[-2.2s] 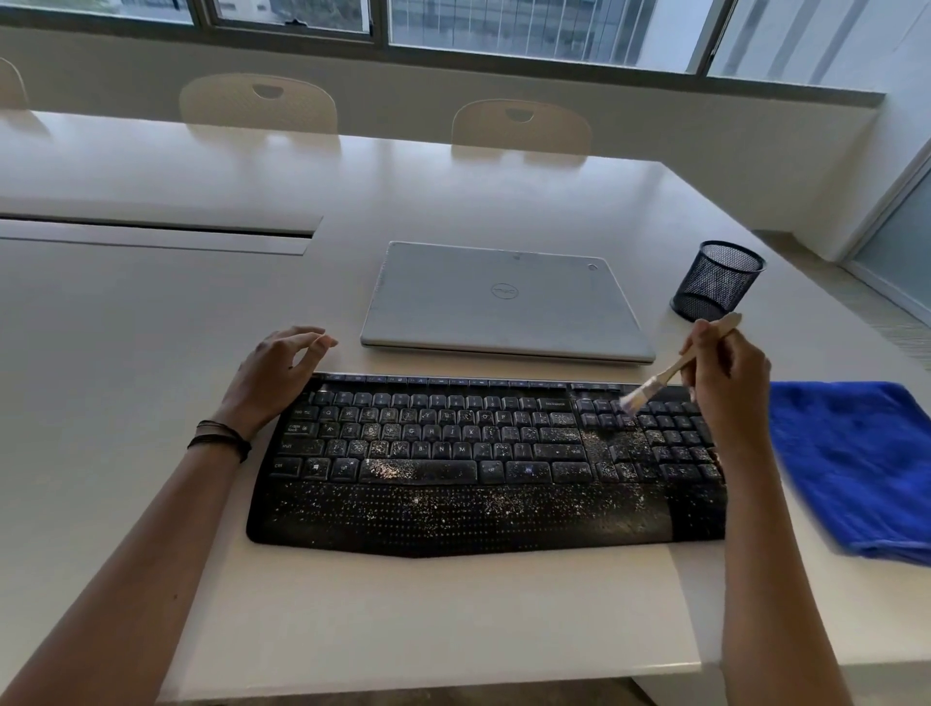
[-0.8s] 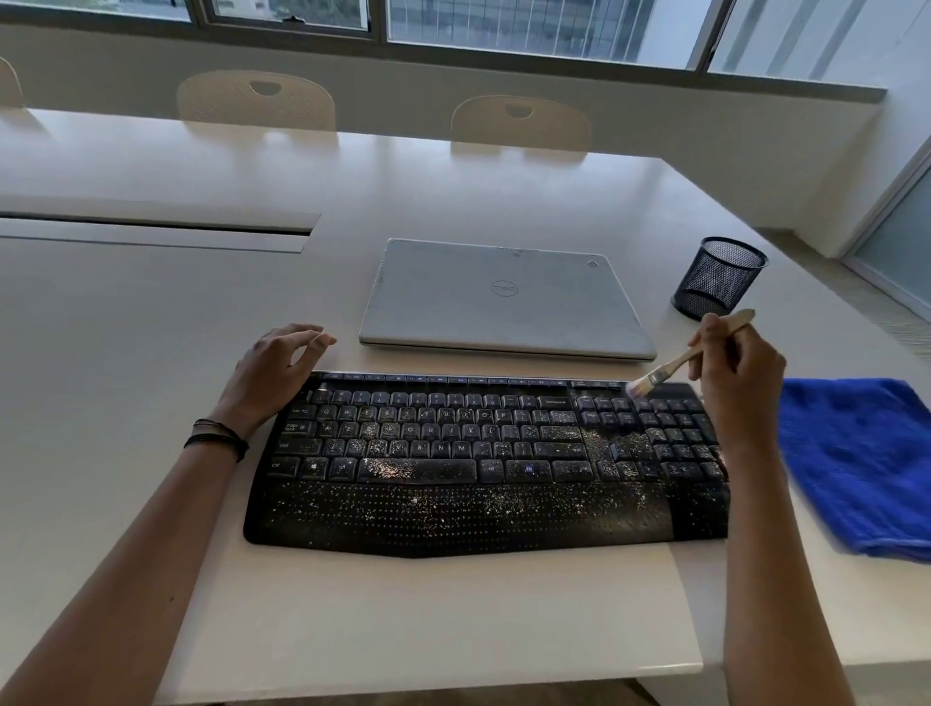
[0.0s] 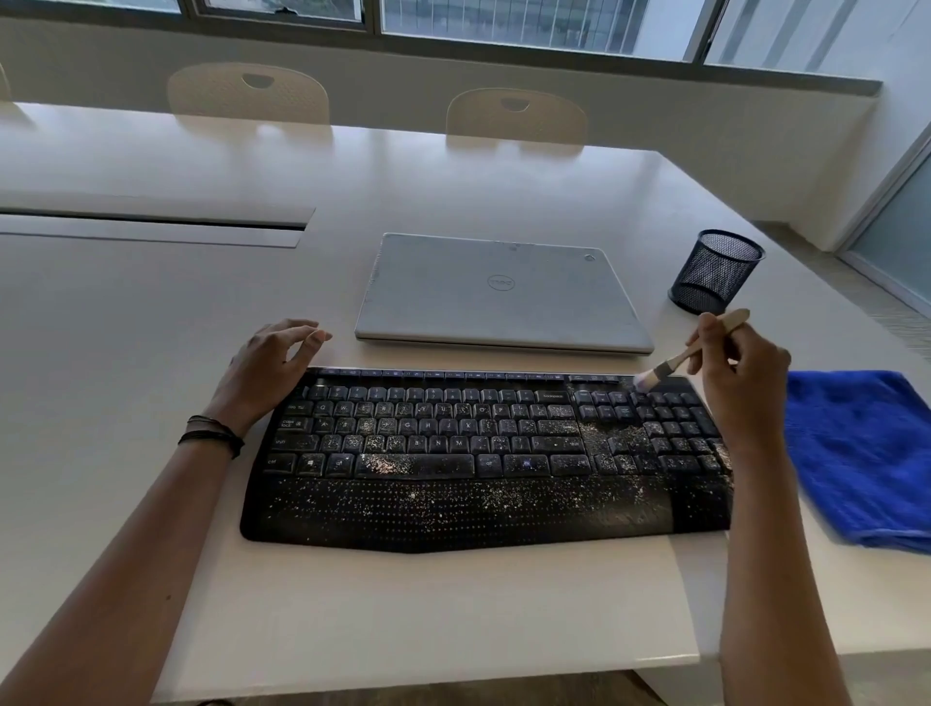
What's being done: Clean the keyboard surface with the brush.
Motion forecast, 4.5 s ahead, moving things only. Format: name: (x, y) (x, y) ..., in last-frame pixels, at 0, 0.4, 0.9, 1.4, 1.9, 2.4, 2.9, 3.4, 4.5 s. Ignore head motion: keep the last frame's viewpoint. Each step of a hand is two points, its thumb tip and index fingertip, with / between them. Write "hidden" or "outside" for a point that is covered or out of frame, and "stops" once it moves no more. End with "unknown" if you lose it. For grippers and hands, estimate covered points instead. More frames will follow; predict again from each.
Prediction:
small wooden-handled brush: (691, 351) (699, 353) (700, 377) (708, 379) (722, 368) (725, 359) (739, 371) (654, 335) (359, 344)
right hand: (706, 315)/(688, 339) (710, 318)/(695, 344) (709, 320)/(693, 360) (717, 327)/(698, 363) (735, 326)/(711, 357) (735, 327)/(724, 350) (756, 327)/(739, 362) (672, 298)/(648, 313) (365, 319)/(367, 334)

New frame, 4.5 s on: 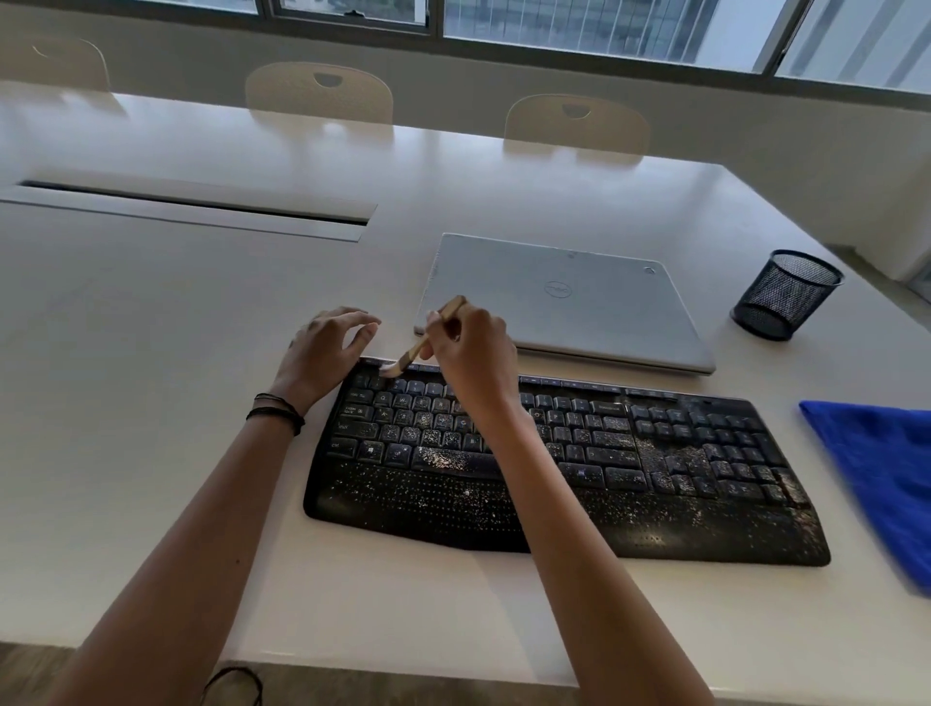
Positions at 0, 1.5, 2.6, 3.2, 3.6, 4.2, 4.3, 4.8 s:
small wooden-handled brush: (423, 339) (629, 355) (811, 387) (744, 371) (780, 384) (790, 386) (809, 388) (724, 359)
right hand: (431, 315)/(430, 331) (634, 323)/(634, 339) (847, 352)/(835, 373) (766, 345)/(751, 363) (810, 351)/(789, 368) (825, 356)/(808, 372) (850, 359)/(837, 378) (743, 340)/(724, 349)

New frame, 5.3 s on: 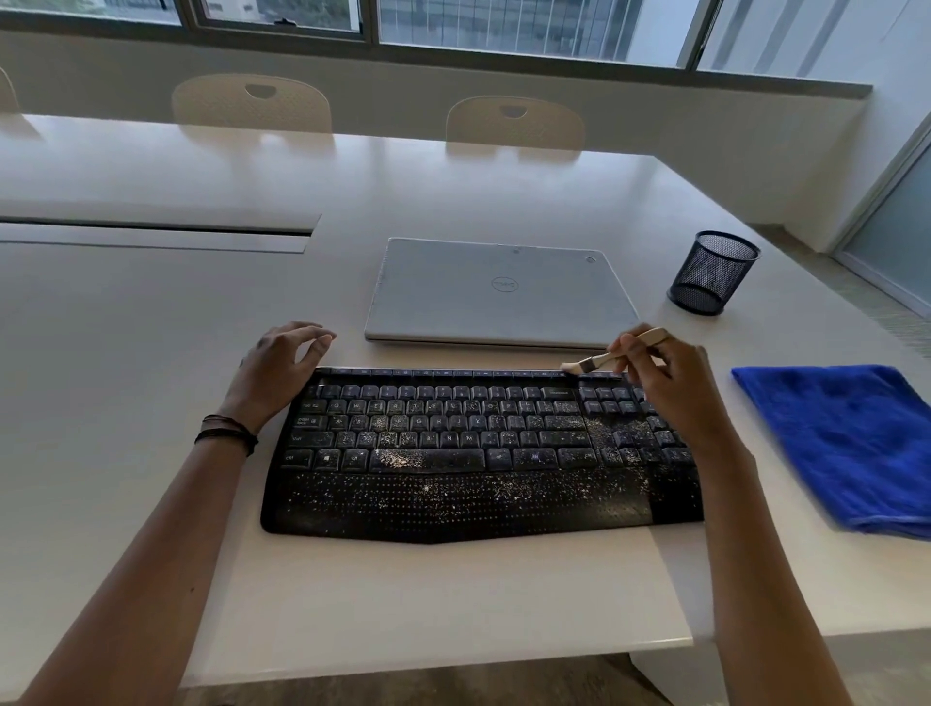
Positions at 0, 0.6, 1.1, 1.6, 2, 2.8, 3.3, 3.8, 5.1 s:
small wooden-handled brush: (617, 354) (643, 408) (664, 462) (671, 418) (624, 371) (401, 372) (343, 372) (321, 360) (280, 414)
right hand: (619, 337)/(607, 349) (648, 372)/(633, 398) (667, 422)/(654, 449) (688, 387)/(662, 405) (630, 355)/(615, 358) (405, 370)/(398, 367) (340, 360)/(341, 367) (314, 358)/(306, 362) (276, 395)/(277, 417)

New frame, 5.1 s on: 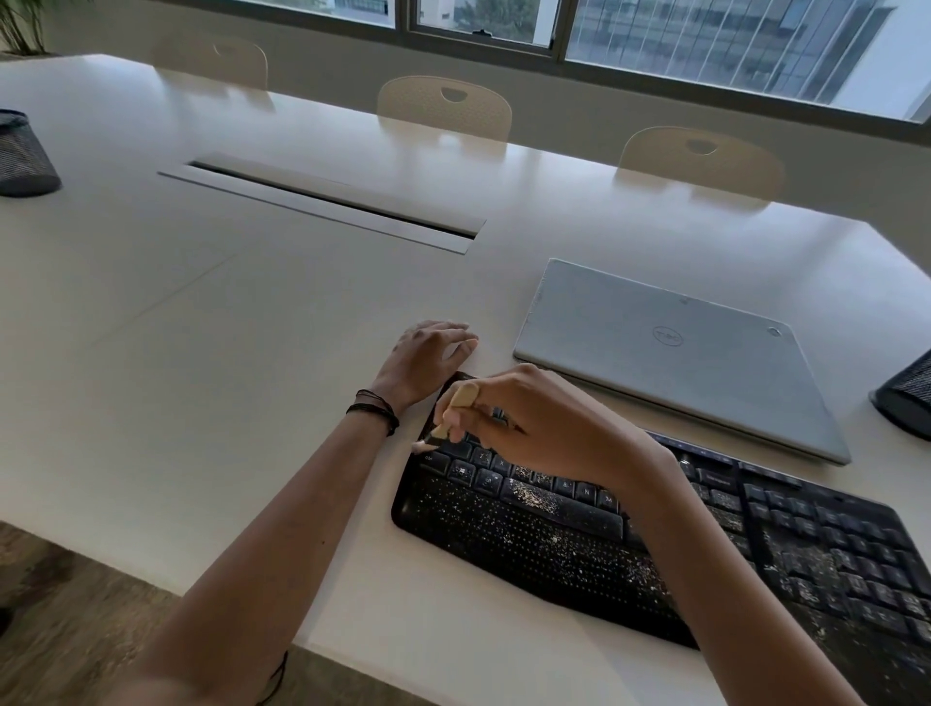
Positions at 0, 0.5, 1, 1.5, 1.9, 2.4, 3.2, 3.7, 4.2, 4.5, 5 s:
small wooden-handled brush: (445, 421) (471, 429) (468, 418) (480, 439) (452, 432) (440, 436) (472, 421) (518, 428) (534, 426) (524, 430) (524, 426)
right hand: (448, 403)/(440, 422) (456, 395)/(460, 422) (456, 389)/(469, 417) (452, 406)/(478, 436) (438, 404)/(447, 429) (433, 408)/(434, 434) (459, 390)/(477, 422) (496, 399)/(501, 419) (526, 392)/(515, 418) (523, 399)/(503, 419) (522, 394)/(504, 414)

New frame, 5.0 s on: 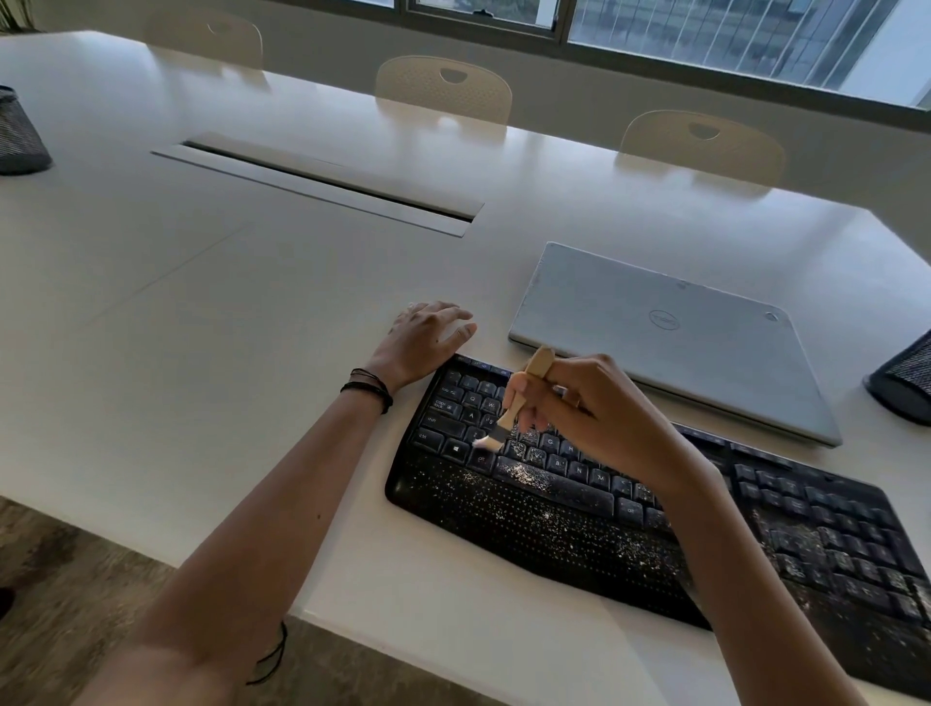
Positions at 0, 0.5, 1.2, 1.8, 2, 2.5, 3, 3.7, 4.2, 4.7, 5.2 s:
small wooden-handled brush: (516, 403) (511, 391) (517, 383) (541, 358) (538, 371) (554, 377) (570, 380) (605, 390) (613, 389) (561, 397) (567, 408)
right hand: (514, 370)/(497, 392) (518, 364)/(505, 375) (519, 353)/(505, 374) (549, 340)/(530, 355) (540, 358)/(527, 375) (560, 371)/(541, 382) (578, 372)/(556, 381) (603, 359)/(590, 385) (607, 362)/(596, 385) (560, 377)/(547, 397) (562, 375)/(551, 405)

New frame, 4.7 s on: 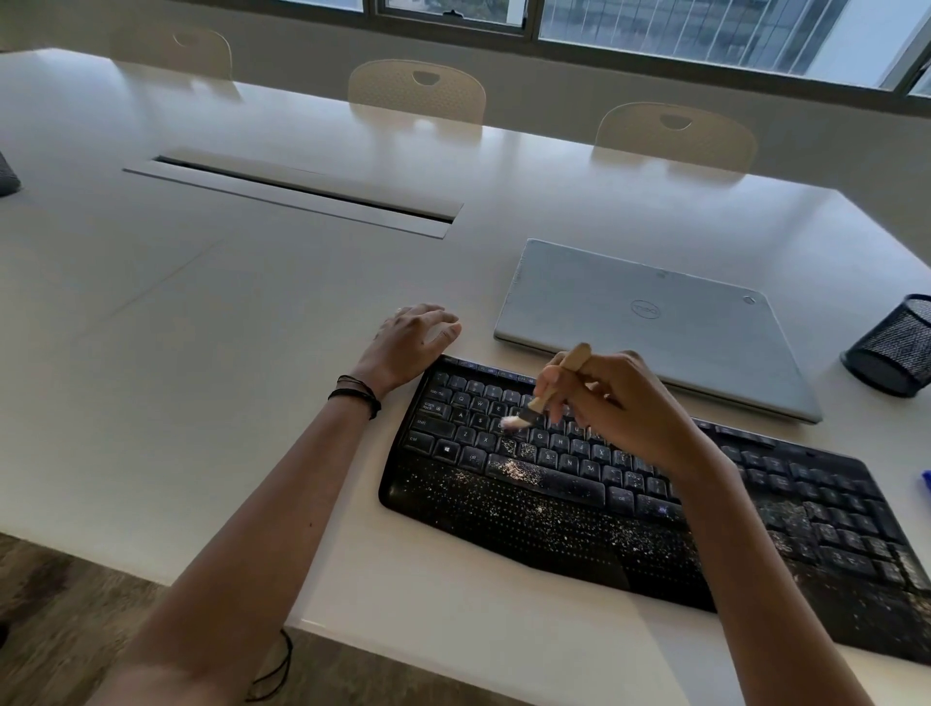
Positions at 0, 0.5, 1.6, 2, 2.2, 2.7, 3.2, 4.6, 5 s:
small wooden-handled brush: (547, 392) (552, 401) (545, 395) (540, 397) (528, 406) (518, 417) (517, 413) (564, 419) (577, 410)
right hand: (544, 372)/(533, 393) (545, 369)/(536, 400) (541, 368)/(528, 396) (535, 371)/(523, 398) (519, 387)/(509, 409) (509, 391)/(500, 419) (506, 388)/(498, 414) (561, 401)/(541, 417) (579, 401)/(559, 417)

